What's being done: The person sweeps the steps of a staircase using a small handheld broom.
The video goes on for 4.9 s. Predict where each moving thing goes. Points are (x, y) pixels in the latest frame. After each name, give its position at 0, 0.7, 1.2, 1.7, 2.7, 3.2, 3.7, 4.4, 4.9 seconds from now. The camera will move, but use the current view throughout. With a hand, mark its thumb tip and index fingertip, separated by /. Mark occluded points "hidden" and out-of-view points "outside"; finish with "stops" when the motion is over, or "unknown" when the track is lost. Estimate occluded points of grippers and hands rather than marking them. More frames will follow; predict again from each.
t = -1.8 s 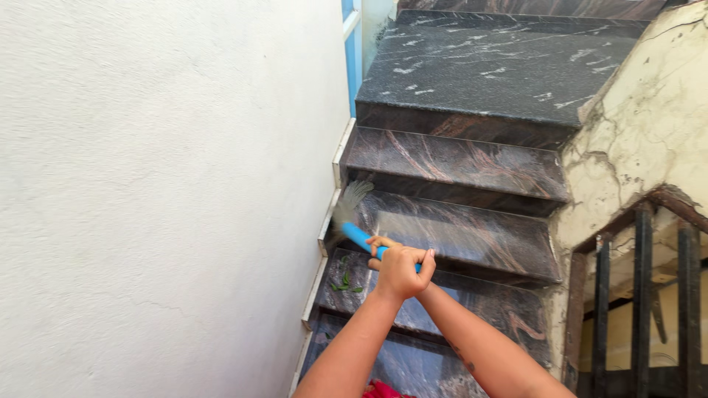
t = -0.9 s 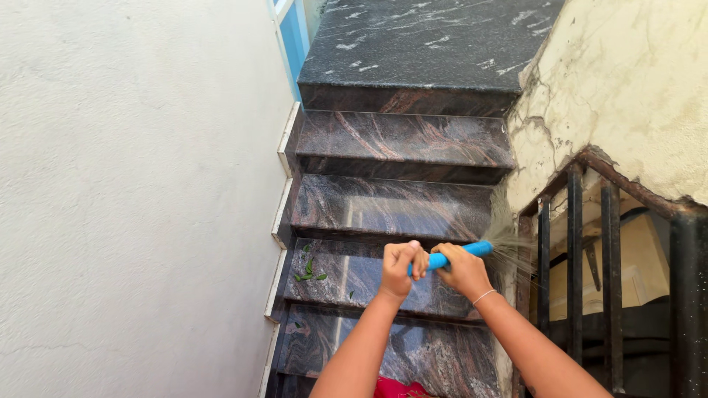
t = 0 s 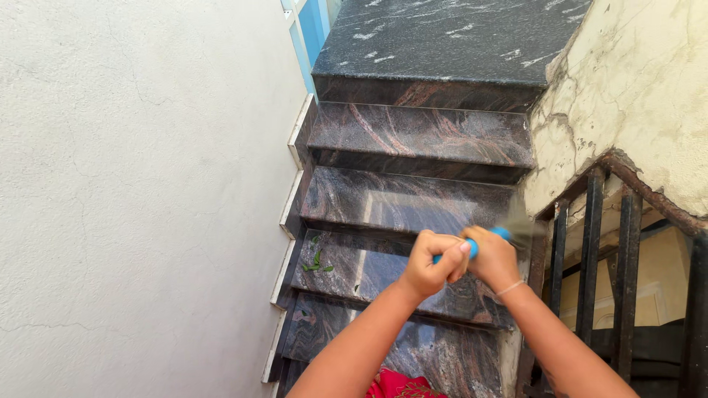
blue-handled grass broom: (499, 234) (363, 209) (425, 208) (390, 214) (443, 179) (334, 174) (455, 160) (497, 229) (407, 217)
left hand: (466, 247)/(451, 275) (473, 248)/(461, 259) (471, 251)/(467, 261) (471, 269)/(461, 276) (501, 284)/(483, 284) (448, 226)/(432, 242) (491, 231)/(476, 238) (505, 199)/(485, 232) (530, 291)/(505, 299)
right hand: (453, 251)/(458, 242) (381, 236)/(381, 228) (429, 231)/(428, 226) (408, 232)/(409, 228) (458, 187)/(459, 195) (357, 200)/(360, 193) (452, 189)/(450, 186) (471, 229)/(481, 223) (401, 243)/(408, 237)

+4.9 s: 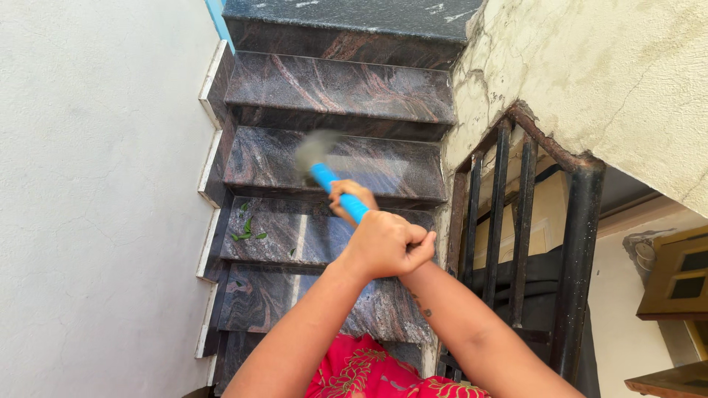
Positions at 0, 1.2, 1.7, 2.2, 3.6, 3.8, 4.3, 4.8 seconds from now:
blue-handled grass broom: (326, 179) (387, 153) (486, 85) (434, 143) (319, 133) (295, 137) (362, 119) (316, 147)
left hand: (434, 235)/(415, 247) (552, 296)/(514, 298) (502, 292)/(463, 289) (456, 240)/(432, 246) (301, 188)/(303, 187) (306, 191)/(304, 188) (338, 188)/(334, 184) (360, 207)/(349, 198)
right hand: (330, 208)/(336, 201) (397, 185)/(408, 189) (461, 137)/(465, 143) (423, 182)/(425, 176) (343, 175)/(348, 165) (318, 177)/(326, 162) (423, 156)/(417, 148) (355, 178)/(353, 158)

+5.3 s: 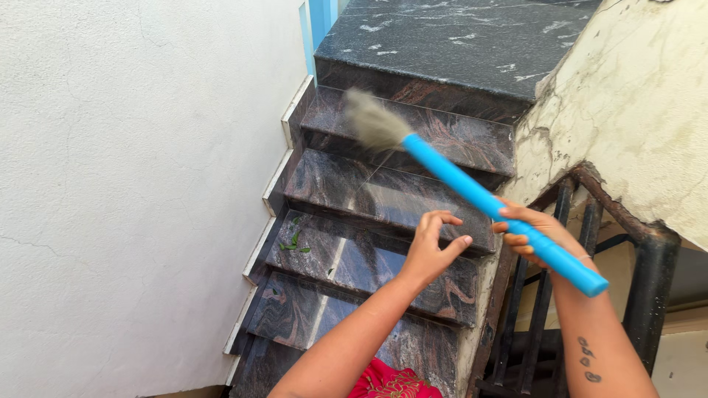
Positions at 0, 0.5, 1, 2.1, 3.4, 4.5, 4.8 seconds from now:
blue-handled grass broom: (437, 164) (475, 184) (363, 164) (310, 144) (314, 158) (395, 165) (401, 164)
left hand: (465, 239)/(454, 223) (474, 270)/(463, 235) (463, 281)/(457, 258) (356, 215)/(355, 211) (391, 221)/(389, 213) (447, 265)/(451, 260) (478, 287)/(484, 279)
right hand: (502, 216)/(484, 201) (460, 209)/(462, 211) (402, 212)/(397, 198) (336, 177)/(336, 164) (345, 192)/(352, 191) (404, 209)/(407, 202) (428, 216)/(426, 195)

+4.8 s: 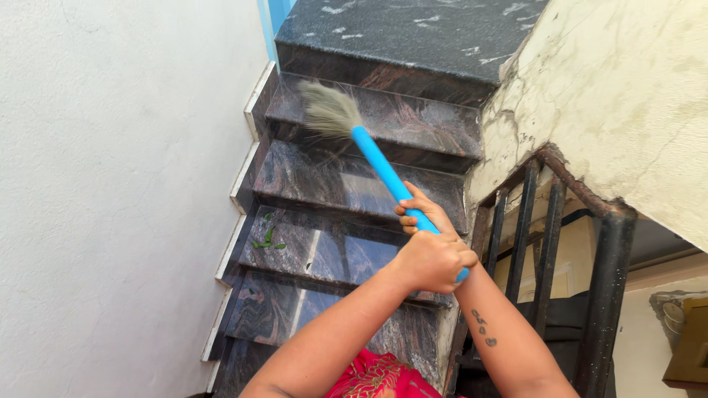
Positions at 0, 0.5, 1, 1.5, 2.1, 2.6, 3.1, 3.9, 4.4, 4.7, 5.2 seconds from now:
blue-handled grass broom: (373, 153) (447, 180) (317, 184) (469, 140) (447, 157) (321, 122) (343, 131) (305, 140) (374, 154) (455, 181) (472, 212)
left hand: (456, 269)/(461, 261) (456, 243)/(460, 237) (424, 264)/(426, 259) (454, 196)/(460, 186) (450, 214)/(449, 197) (339, 185)/(342, 169) (372, 203)/(357, 197) (335, 214)/(324, 211) (382, 242)/(369, 233) (431, 267)/(428, 257) (483, 285)/(458, 260)
right hand: (403, 203)/(400, 182) (433, 198)/(446, 188) (364, 211)/(353, 195) (455, 183)/(460, 152) (430, 175)/(445, 170) (326, 155)/(334, 153) (350, 174)/(350, 167) (312, 177)/(312, 173) (366, 199)/(362, 195) (430, 215)/(430, 214) (444, 231)/(449, 227)

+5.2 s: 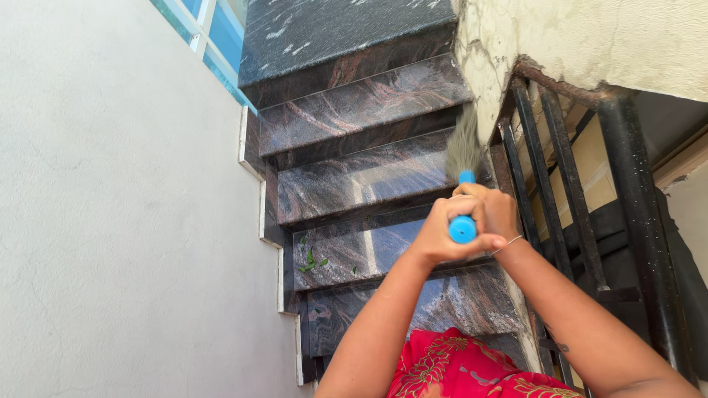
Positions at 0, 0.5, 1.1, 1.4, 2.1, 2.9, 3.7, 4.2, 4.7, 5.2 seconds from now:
blue-handled grass broom: (467, 179) (446, 195) (297, 233) (266, 245) (292, 215) (361, 195) (418, 197) (300, 210) (309, 166) (346, 146)
left hand: (503, 250)/(469, 235) (466, 258)/(440, 256) (371, 271)/(363, 271) (333, 254)/(322, 256) (359, 225)/(351, 229) (393, 208)/(392, 209) (366, 221)/(394, 226) (388, 229)/(382, 233) (350, 211)/(347, 218) (323, 208)/(329, 231)
right hand: (452, 206)/(456, 199) (433, 225)/(436, 219) (327, 256)/(319, 250) (299, 252)/(298, 250) (328, 227)/(322, 221) (385, 199)/(383, 196) (403, 183)/(409, 177) (328, 210)/(333, 208) (341, 185)/(340, 185) (353, 164)/(358, 165)

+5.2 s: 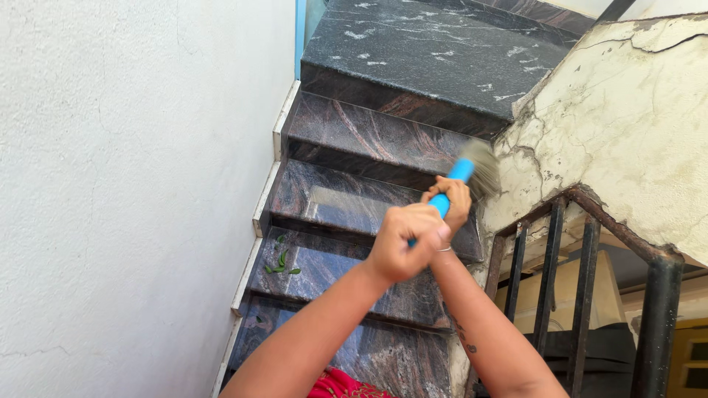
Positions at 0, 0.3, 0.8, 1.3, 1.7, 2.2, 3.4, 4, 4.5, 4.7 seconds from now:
blue-handled grass broom: (460, 174) (337, 141) (436, 183) (528, 228) (434, 219) (526, 235) (393, 216) (367, 206) (354, 232) (375, 192)
left hand: (439, 225)/(425, 248) (433, 235)/(413, 243) (424, 228)/(418, 238) (476, 208)/(466, 247) (529, 279)/(508, 292) (579, 306)/(560, 309) (508, 258)/(491, 269) (474, 259)/(458, 270) (488, 225)/(475, 243) (564, 272)/(532, 291)
right hand: (429, 187)/(434, 191) (352, 175)/(358, 177) (410, 211)/(411, 212) (447, 220)/(459, 222) (412, 246)/(424, 243) (482, 249)/(494, 252) (397, 234)/(405, 232) (378, 229)/(385, 224) (365, 243)/(370, 234) (384, 219)/(395, 216)

